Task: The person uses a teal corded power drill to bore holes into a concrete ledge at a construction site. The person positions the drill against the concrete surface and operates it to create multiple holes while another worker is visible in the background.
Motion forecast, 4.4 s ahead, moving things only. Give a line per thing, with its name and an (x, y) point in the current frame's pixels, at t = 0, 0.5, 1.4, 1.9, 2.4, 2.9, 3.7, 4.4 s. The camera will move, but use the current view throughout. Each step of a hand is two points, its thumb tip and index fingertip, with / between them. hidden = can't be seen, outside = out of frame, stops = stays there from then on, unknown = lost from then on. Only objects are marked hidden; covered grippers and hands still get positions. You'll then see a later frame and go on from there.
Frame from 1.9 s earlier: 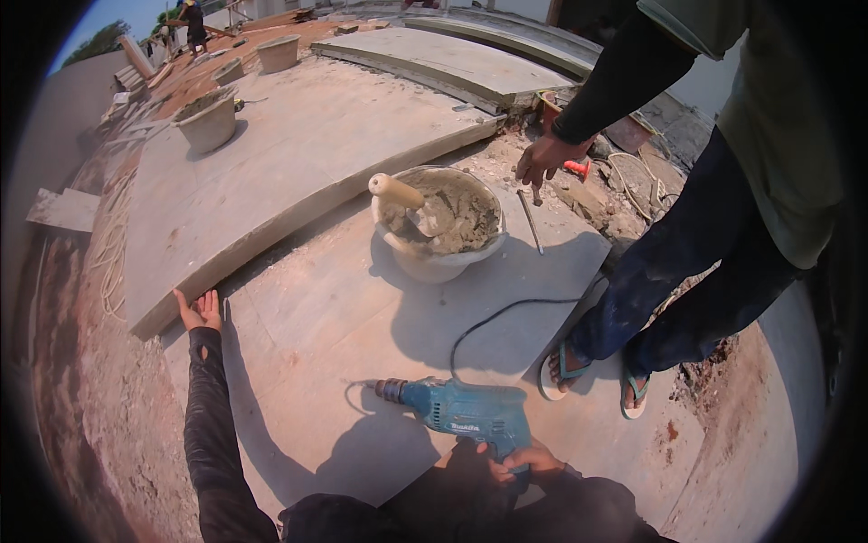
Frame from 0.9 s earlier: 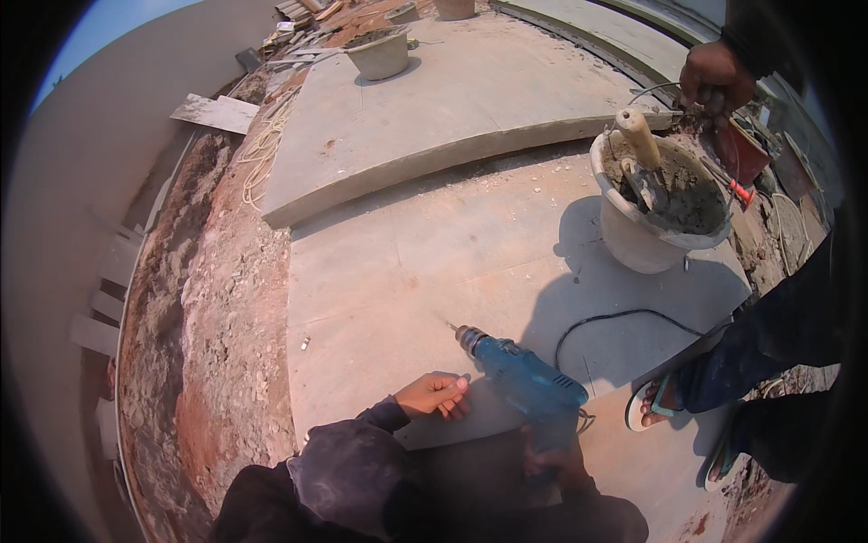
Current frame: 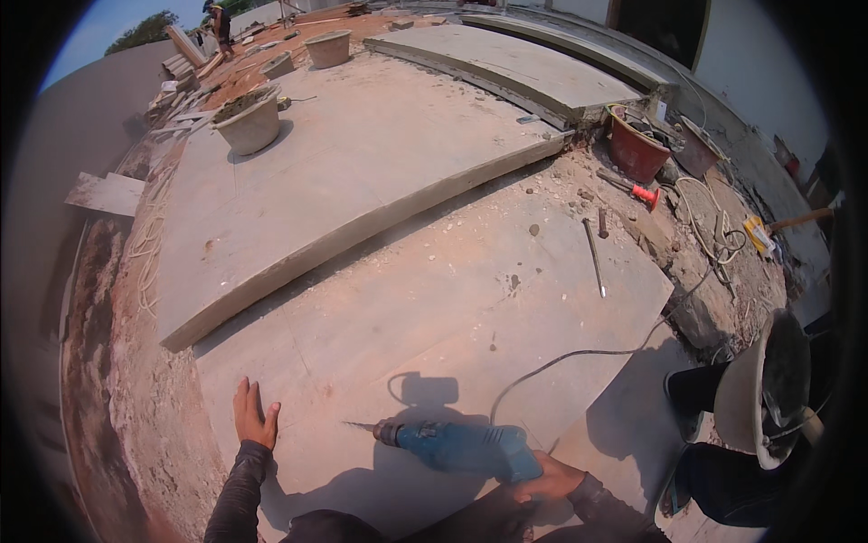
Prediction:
teal corded power drill: (468, 449) (440, 409) (408, 428) (364, 476) (337, 486) (322, 492) (309, 407) (373, 483)
left hand: (275, 405)/(254, 387) (281, 416)/(257, 391) (279, 408)/(257, 388) (298, 404)/(280, 389) (299, 413)/(288, 410) (307, 440)/(311, 437) (229, 455)/(231, 418) (225, 463)/(254, 413)
right hand: (511, 491)/(519, 489) (475, 456)/(467, 453) (409, 478)/(419, 487) (348, 519)/(369, 537) (327, 525)/(347, 536) (310, 532)/(330, 542) (266, 339)/(287, 331) (334, 510)/(333, 490)

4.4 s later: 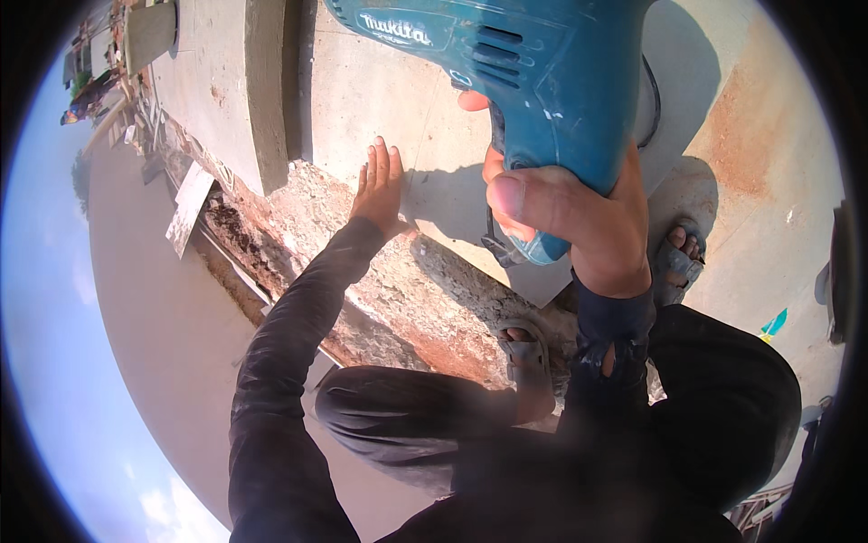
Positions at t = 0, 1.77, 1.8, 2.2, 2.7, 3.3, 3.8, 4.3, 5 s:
teal corded power drill: (542, 68) (342, 229) (341, 229) (339, 228) (343, 222) (349, 217) (353, 198) (353, 199) (361, 196)
left hand: (409, 226)/(390, 147) (298, 178)/(334, 182) (298, 178)/(333, 182) (295, 178)/(331, 182) (298, 174)/(335, 179) (302, 164)/(338, 171) (306, 144)/(337, 156) (305, 145)/(340, 157) (320, 148)/(343, 155)
right hand: (503, 182)/(482, 140) (357, 288)/(352, 263) (356, 289)/(352, 264) (357, 287)/(353, 265) (361, 281)/(353, 256) (367, 278)/(360, 257) (363, 257)/(366, 250) (365, 262)/(367, 254) (371, 257)/(371, 249)

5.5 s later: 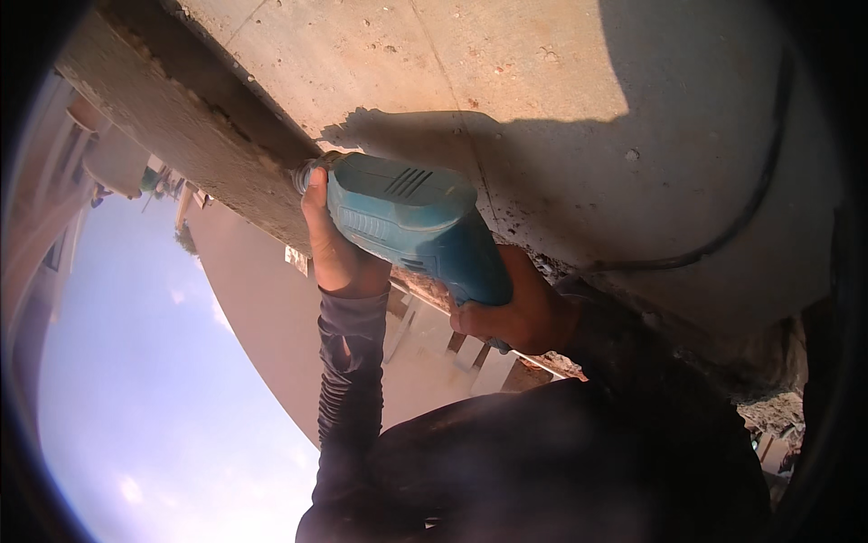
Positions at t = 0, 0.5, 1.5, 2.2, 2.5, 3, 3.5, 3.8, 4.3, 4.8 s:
teal corded power drill: (414, 217) (412, 232) (432, 210) (443, 204) (433, 215) (447, 198) (449, 186) (445, 181) (441, 185) (428, 207)
left hand: (295, 182)/(352, 159) (306, 189)/(362, 169) (320, 168)/(370, 150) (326, 165)/(375, 144) (322, 171)/(370, 149) (321, 150)/(372, 128) (326, 144)/(376, 119) (324, 142)/(377, 116) (317, 149)/(367, 125) (314, 166)/(360, 145)
right hand: (459, 325)/(453, 296) (458, 328)/(453, 308) (473, 313)/(466, 296) (498, 311)/(464, 283) (485, 321)/(464, 296) (500, 314)/(471, 281) (504, 303)/(477, 276) (490, 287)/(479, 275) (494, 299)/(484, 284) (492, 315)/(469, 292)

